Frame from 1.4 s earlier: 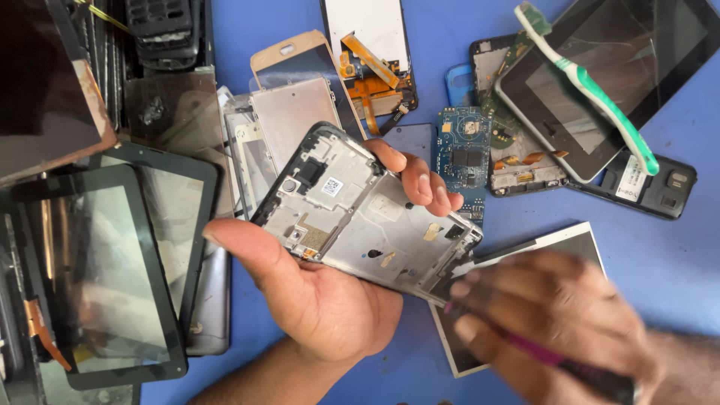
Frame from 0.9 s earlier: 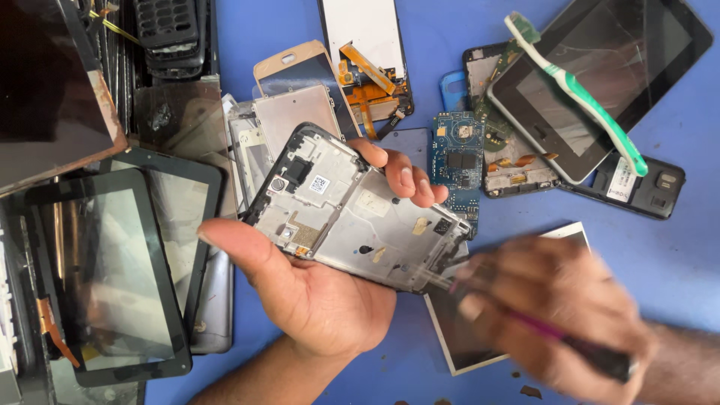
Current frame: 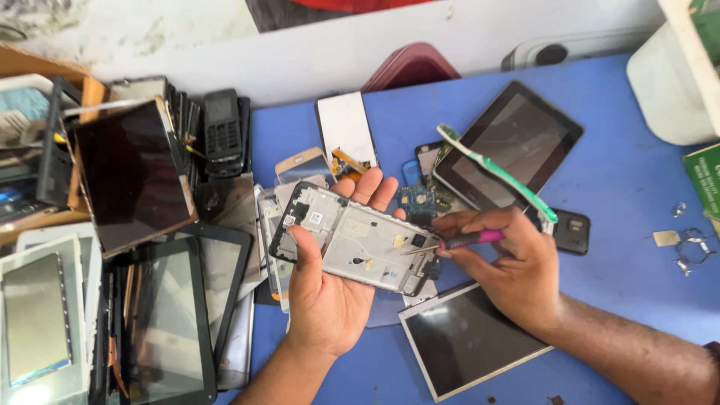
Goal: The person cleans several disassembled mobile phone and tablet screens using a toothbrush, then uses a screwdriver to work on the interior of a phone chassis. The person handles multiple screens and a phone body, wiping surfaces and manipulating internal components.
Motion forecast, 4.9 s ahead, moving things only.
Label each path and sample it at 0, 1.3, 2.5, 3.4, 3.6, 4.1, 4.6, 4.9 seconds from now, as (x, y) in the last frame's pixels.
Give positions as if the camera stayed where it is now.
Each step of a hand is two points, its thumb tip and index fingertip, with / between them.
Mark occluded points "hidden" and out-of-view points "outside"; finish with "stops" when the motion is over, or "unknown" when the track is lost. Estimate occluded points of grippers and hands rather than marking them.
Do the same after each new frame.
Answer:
silver phone chassis with black rim: (354, 240) (328, 230) stops
pink and black screwdriver: (464, 240) (448, 233) (410, 244) (412, 244) (411, 246) (411, 249) (411, 246) (411, 255)
left hand: (297, 232)/(352, 179) (380, 240)/(372, 204) (360, 229)/(375, 204) (368, 234)/(383, 209) (372, 235)/(386, 209) (375, 237)/(390, 212) (360, 233)/(380, 213) (366, 234)/(384, 214)
right hand: (454, 249)/(472, 230) (452, 258)/(446, 247) (445, 262)/(427, 246) (453, 266)/(430, 245) (451, 265)/(429, 246) (455, 269)/(435, 262) (448, 275)/(432, 263) (448, 279)/(427, 255)

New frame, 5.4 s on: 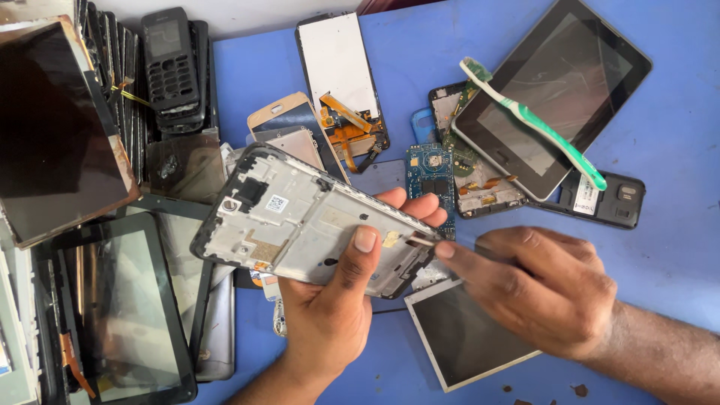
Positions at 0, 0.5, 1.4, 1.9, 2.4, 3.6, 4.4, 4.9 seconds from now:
silver phone chassis with black rim: (313, 222) (314, 220) (319, 221) (321, 221) (317, 224) (322, 224) (328, 220) (332, 224)
pink and black screwdriver: (428, 242) (429, 236) (423, 246) (431, 234) (425, 243) (423, 242) (417, 247) (420, 269)
right hand: (464, 263)/(448, 248) (465, 262)/(451, 248) (468, 263)/(448, 247) (465, 266)/(451, 246) (465, 271)/(452, 250) (466, 269)/(447, 250) (462, 277)/(438, 256) (460, 275)/(441, 265)

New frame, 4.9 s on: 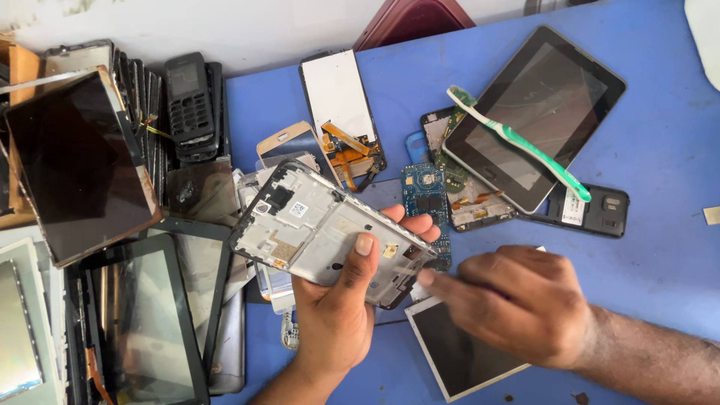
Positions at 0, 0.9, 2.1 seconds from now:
silver phone chassis with black rim: (332, 234) (333, 235) (321, 221)
pink and black screwdriver: (414, 273) (415, 261) (424, 249)
left hand: (367, 238)/(391, 213) (378, 245)/(401, 221) (352, 223)/(377, 203)
right hand: (452, 279)/(432, 268) (457, 268)/(435, 262) (459, 256)/(444, 244)

